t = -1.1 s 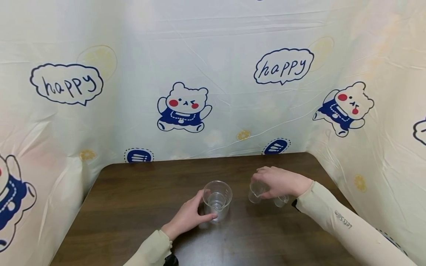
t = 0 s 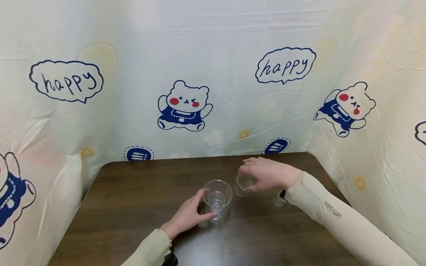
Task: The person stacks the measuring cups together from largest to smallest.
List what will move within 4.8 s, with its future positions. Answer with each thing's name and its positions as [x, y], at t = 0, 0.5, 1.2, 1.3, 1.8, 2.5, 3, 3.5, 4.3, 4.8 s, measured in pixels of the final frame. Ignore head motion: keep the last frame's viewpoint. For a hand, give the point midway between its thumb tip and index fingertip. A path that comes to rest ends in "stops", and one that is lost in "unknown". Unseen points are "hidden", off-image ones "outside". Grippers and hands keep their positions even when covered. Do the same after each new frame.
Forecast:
medium clear measuring cup: [244, 184] [239, 182] [229, 182] [227, 182] [221, 186] [218, 191] [216, 196] [216, 199] stops
right hand: [238, 184] [232, 183] [222, 184] [221, 184] [215, 188] [212, 193] [211, 196] stops

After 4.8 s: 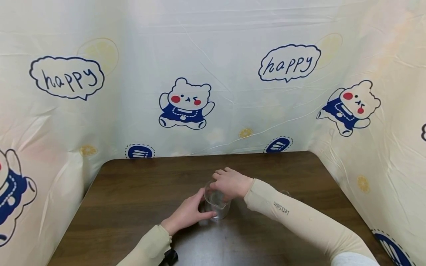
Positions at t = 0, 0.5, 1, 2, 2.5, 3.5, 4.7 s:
right hand: [211, 197] [212, 195] [219, 189] [245, 185] [257, 186] [282, 192] [280, 197]

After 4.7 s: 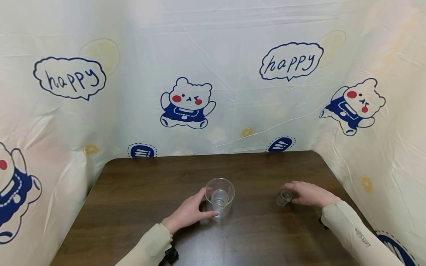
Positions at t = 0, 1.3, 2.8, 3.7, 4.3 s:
small clear measuring cup: [284, 197] [283, 197] [267, 194] [255, 190] [247, 187]
right hand: [282, 197] [277, 200] [261, 194] [250, 189] [242, 187]

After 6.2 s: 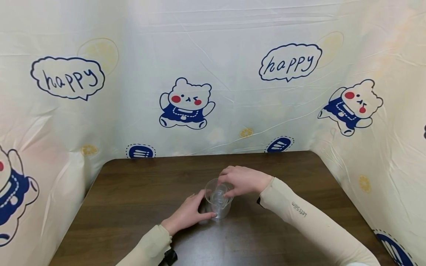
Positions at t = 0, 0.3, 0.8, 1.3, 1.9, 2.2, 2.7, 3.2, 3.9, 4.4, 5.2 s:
small clear measuring cup: [222, 191] [221, 193] [221, 194] [220, 195] [220, 197] [221, 202] stops
right hand: [216, 193] [215, 194] [215, 196] [215, 195] [214, 195] [214, 193] [216, 189] [225, 188] [243, 186] stops

